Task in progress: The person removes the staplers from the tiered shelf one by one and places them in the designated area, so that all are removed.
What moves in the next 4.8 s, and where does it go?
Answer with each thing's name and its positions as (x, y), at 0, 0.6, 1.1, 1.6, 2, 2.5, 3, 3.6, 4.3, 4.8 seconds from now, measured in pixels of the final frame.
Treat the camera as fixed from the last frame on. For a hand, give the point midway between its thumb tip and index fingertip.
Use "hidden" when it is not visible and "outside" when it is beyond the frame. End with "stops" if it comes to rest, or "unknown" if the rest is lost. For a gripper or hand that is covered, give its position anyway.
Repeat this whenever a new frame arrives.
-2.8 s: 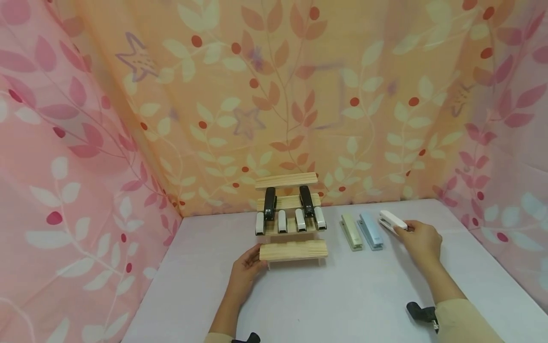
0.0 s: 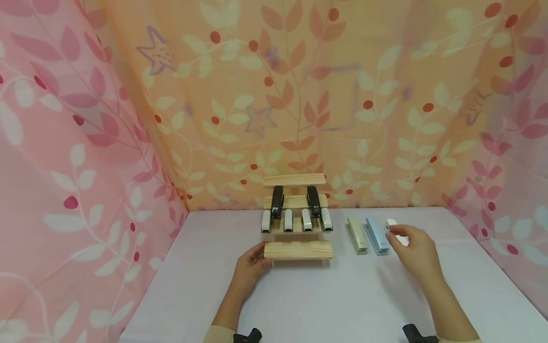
black stapler: (314, 201) (314, 201) (314, 201) (314, 201) (313, 200) (314, 199) (317, 197) (322, 199) (354, 208) (379, 213)
right hand: (389, 232) (362, 238) (339, 222) (319, 207) (312, 205) (315, 204) (321, 199) (331, 203) (366, 214) (392, 220)

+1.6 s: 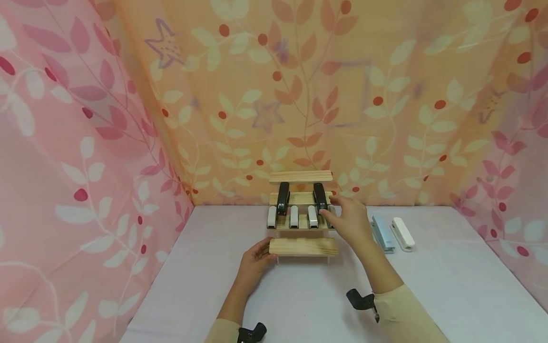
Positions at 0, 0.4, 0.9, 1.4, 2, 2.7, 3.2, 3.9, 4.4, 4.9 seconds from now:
black stapler: (320, 197) (320, 197) (321, 197) (323, 195) (329, 197) (361, 206) (386, 211) (413, 211) (425, 214) (427, 217)
right hand: (325, 204) (319, 203) (321, 202) (328, 197) (338, 201) (374, 213) (401, 219) (428, 218) (439, 220) (438, 222)

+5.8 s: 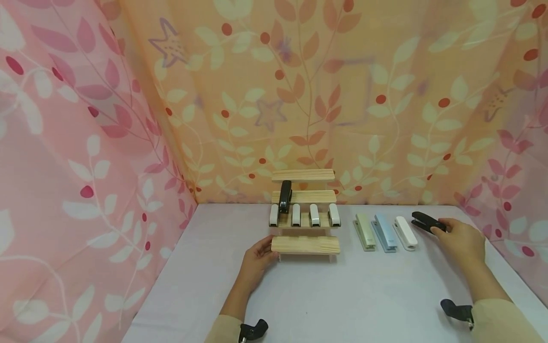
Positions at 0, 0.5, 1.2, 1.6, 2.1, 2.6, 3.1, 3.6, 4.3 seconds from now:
black stapler: (428, 223) (426, 226) (427, 232) stops
right hand: (438, 227) (435, 231) (437, 243) (437, 245) (440, 238) (423, 231) (387, 220) (344, 213) (294, 205)

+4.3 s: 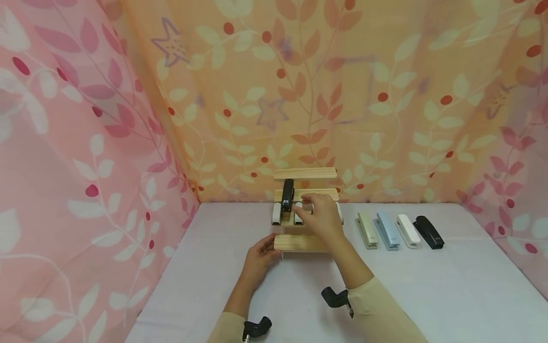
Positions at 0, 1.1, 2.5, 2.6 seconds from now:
black stapler: (288, 195) (287, 194) (307, 192) (313, 193)
right hand: (297, 203) (285, 202) (315, 198) (321, 199)

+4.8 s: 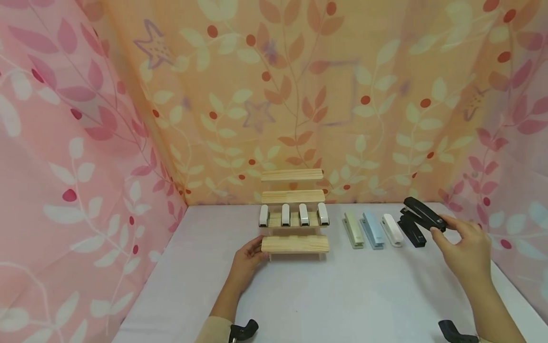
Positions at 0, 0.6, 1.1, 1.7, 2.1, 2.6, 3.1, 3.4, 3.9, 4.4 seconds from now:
black stapler: (424, 214) (444, 221) (448, 222) (437, 219) (437, 217) (433, 219) (433, 223) (432, 224) (431, 227) (430, 229)
right hand: (439, 224) (459, 230) (464, 231) (450, 225) (448, 222) (444, 224) (444, 235) (444, 238) (444, 240) (446, 231)

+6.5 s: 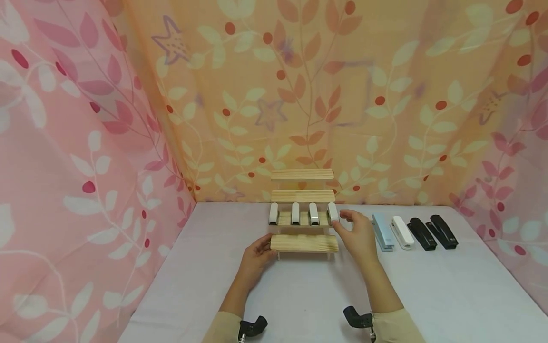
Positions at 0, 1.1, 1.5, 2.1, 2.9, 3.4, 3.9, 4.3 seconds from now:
small white stapler: (333, 213) (333, 214) (337, 214) (367, 223) (380, 234) (380, 242) (377, 249) (376, 252)
right hand: (337, 218) (333, 221) (337, 222) (368, 231) (382, 244) (382, 250) (380, 257) (378, 261)

